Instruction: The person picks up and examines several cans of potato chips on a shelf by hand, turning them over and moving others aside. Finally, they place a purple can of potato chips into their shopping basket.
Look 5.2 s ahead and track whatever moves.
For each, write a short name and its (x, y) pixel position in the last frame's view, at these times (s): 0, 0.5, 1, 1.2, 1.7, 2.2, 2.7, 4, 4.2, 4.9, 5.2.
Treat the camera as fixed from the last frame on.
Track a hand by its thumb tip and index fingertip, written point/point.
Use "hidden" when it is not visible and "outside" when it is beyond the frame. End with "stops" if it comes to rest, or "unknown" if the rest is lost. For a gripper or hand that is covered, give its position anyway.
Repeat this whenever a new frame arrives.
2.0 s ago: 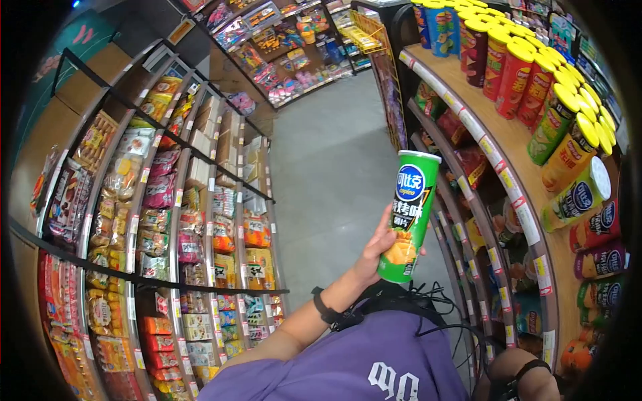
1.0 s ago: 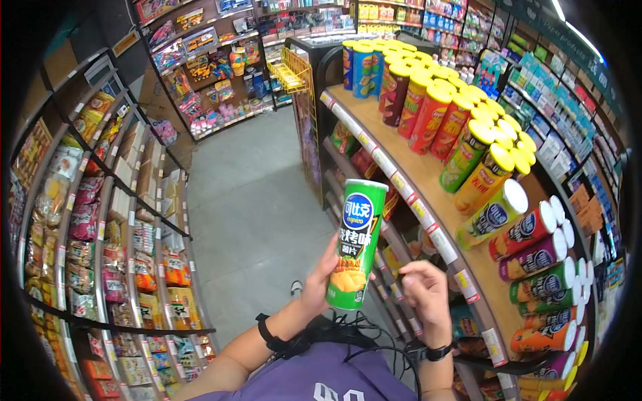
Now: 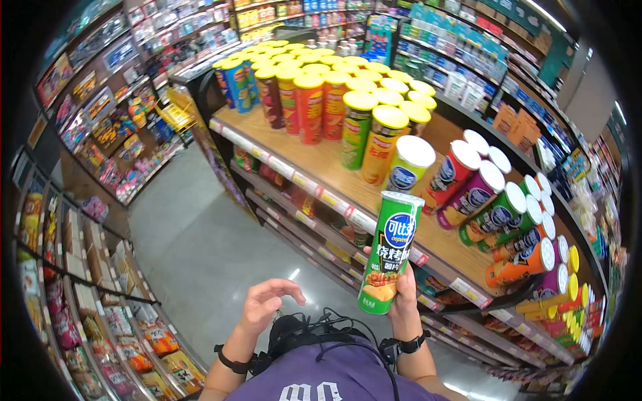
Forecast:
tall green chip can with white lid: (390, 253) (507, 248) (496, 244) (500, 244) (504, 246) stops
left hand: (280, 303)/(297, 288) (312, 295)/(326, 283) (329, 302)/(341, 293) (331, 305)/(344, 296) (326, 308)/(341, 300) (282, 326)/(302, 317) (316, 345)/(332, 342) outside outside outside outside
right hand: (405, 277)/(384, 243) (484, 263)/(510, 251) (480, 256)/(500, 250) (481, 259)/(507, 254) (464, 269)/(479, 254) (467, 268)/(480, 257) unknown

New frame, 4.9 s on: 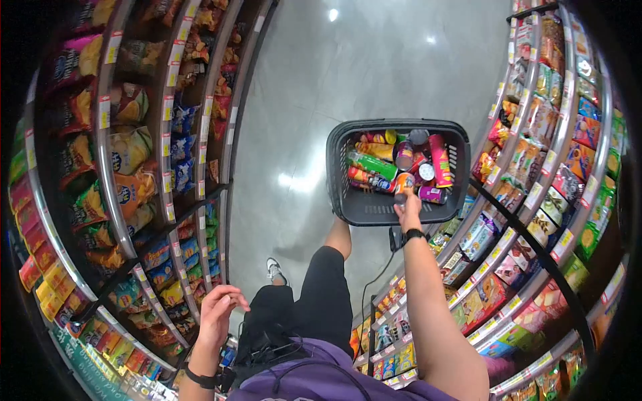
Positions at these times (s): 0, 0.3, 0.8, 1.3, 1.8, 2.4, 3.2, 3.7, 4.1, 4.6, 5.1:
short orange chip can with white lid: (403, 186) (381, 187) (152, 334) (194, 386) (198, 391) (180, 384) (137, 363) (104, 315) (50, 236) hidden hidden
left hand: (226, 298)/(238, 292) (209, 321)/(223, 313) (172, 383)/(166, 371) (197, 400)/(189, 384) outside/(190, 392) (176, 399)/(171, 385) (132, 387)/(126, 366) (91, 342)/(92, 312) (40, 269)/(40, 229) unknown
right hand: (405, 188)/(405, 189) (383, 212)/(383, 195) (166, 373)/(147, 341) outside/(182, 394) (197, 393)/(198, 390) (182, 386)/(182, 383) (147, 367)/(148, 363) (112, 332)/(114, 326) (34, 259)/(32, 232) unknown

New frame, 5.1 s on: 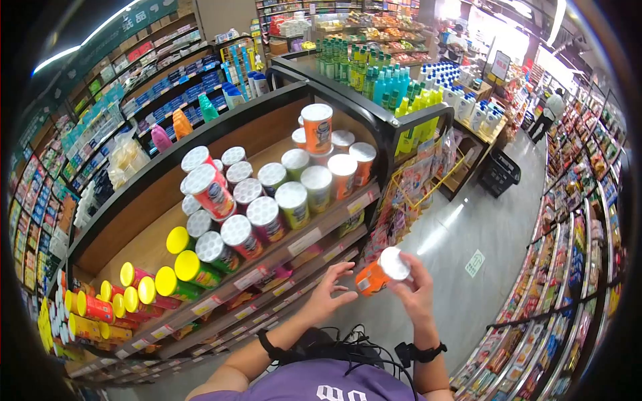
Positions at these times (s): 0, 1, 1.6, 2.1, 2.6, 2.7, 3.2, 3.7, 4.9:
short orange chip can with white lid: (380, 273) (362, 135) stops
left hand: (356, 292)/(352, 265) (332, 251)/(338, 248) (340, 248)/(345, 245) (368, 254)/(369, 251) (364, 338)/(359, 332) (368, 362)/(364, 356) outside outside outside
right hand: (389, 283)/(401, 254) (364, 137)/(369, 114) (368, 133)/(372, 111) (382, 149)/(394, 109) (391, 277)/(368, 272) (384, 317)/(365, 313) outside (366, 348)/(368, 344) (357, 360)/(356, 357)

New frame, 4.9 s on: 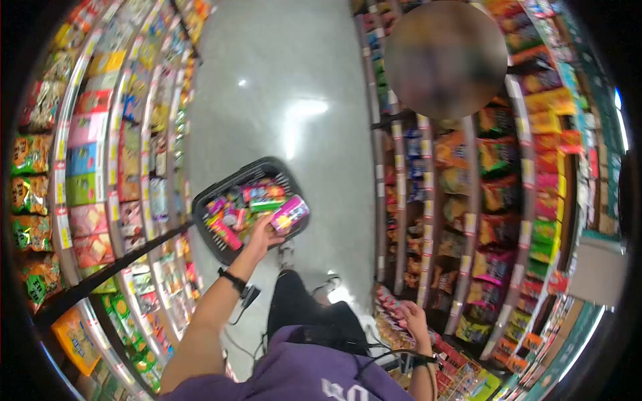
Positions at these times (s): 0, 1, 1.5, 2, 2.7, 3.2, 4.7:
short purple chip can with white lid: (289, 215) (487, 328) (504, 325) (523, 324) (523, 317) (530, 306) (522, 291)
left hand: (271, 213)/(277, 213) (488, 331)/(487, 314) (509, 322)/(502, 311) (521, 319)/(516, 318) (522, 296)/(519, 297) (537, 296)/(529, 282) (538, 279)/(526, 274)
right hand: (401, 307)/(399, 304) (488, 349)/(501, 330) (502, 339)/(508, 325) (519, 344)/(520, 317) (519, 340)/(521, 308) (524, 338)/(528, 304) (515, 335)/(518, 316)

